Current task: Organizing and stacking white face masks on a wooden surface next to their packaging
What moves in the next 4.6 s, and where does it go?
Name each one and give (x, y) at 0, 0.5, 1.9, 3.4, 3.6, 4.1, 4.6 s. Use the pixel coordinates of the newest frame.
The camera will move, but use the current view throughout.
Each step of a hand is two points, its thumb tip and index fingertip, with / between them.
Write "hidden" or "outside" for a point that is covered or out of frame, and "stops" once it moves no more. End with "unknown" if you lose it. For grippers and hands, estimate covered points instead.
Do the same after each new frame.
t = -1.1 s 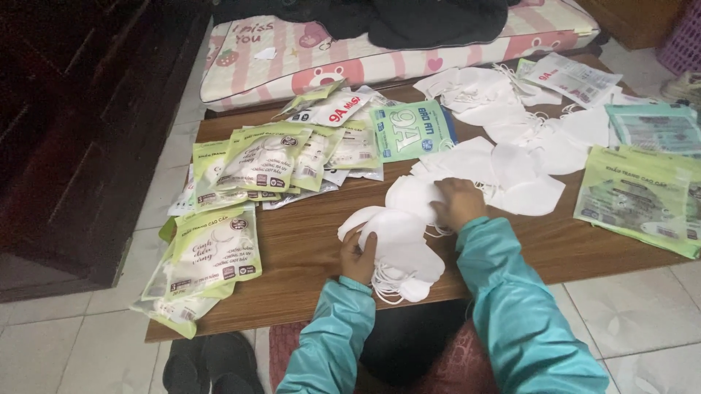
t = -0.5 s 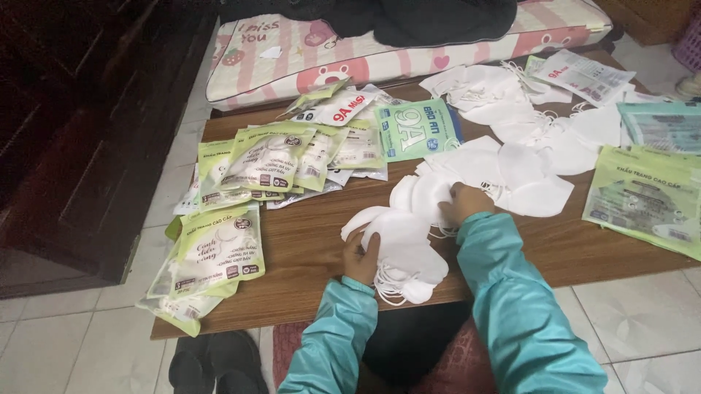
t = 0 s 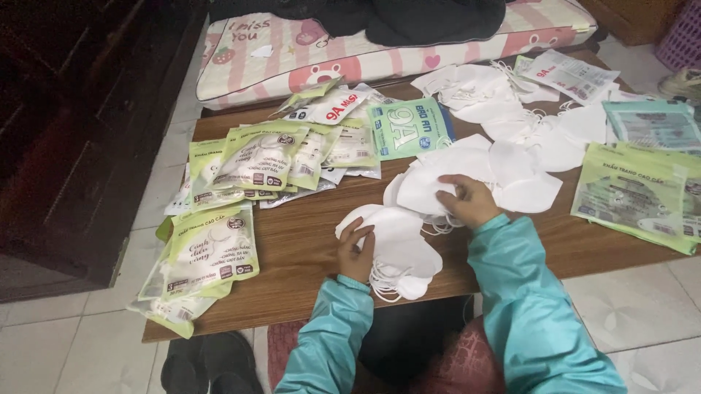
white face mask: (426, 189) (400, 227) hidden hidden hidden hidden hidden
white face mask: hidden (414, 186) (379, 226) hidden hidden hidden hidden
white face mask: hidden hidden (439, 178) (430, 179) (423, 187) (376, 227) hidden
neat stack of white face masks: (390, 235) (384, 244) (378, 241) (384, 229) (386, 229) (378, 235) (340, 233)
left hand: (371, 233)/(372, 225) (366, 229)/(372, 226) (357, 228)/(367, 226) (365, 232)/(362, 226) (367, 233)/(363, 226) (365, 233)/(365, 226) (311, 236)/(309, 230)
right hand: (440, 193)/(444, 179) (408, 223)/(411, 205) (399, 233)/(392, 221) (447, 177)/(450, 175) (448, 173)/(452, 172) (394, 246)/(392, 242) (401, 229)/(413, 217)

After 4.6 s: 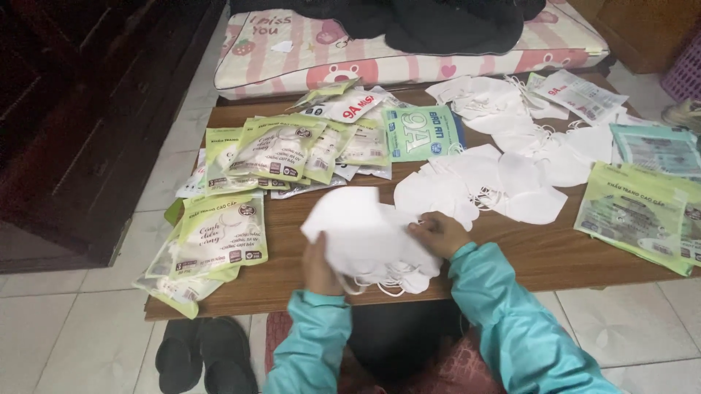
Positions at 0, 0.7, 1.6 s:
neat stack of white face masks: (353, 229) (371, 244) (389, 252)
loose bunch of white face masks: (403, 268) (406, 259) (488, 223)
left hand: (326, 228)/(322, 224) (344, 241)/(353, 238) (368, 238)/(353, 221)
right hand: (410, 230)/(422, 220) (397, 246)/(419, 215) (498, 215)/(526, 191)

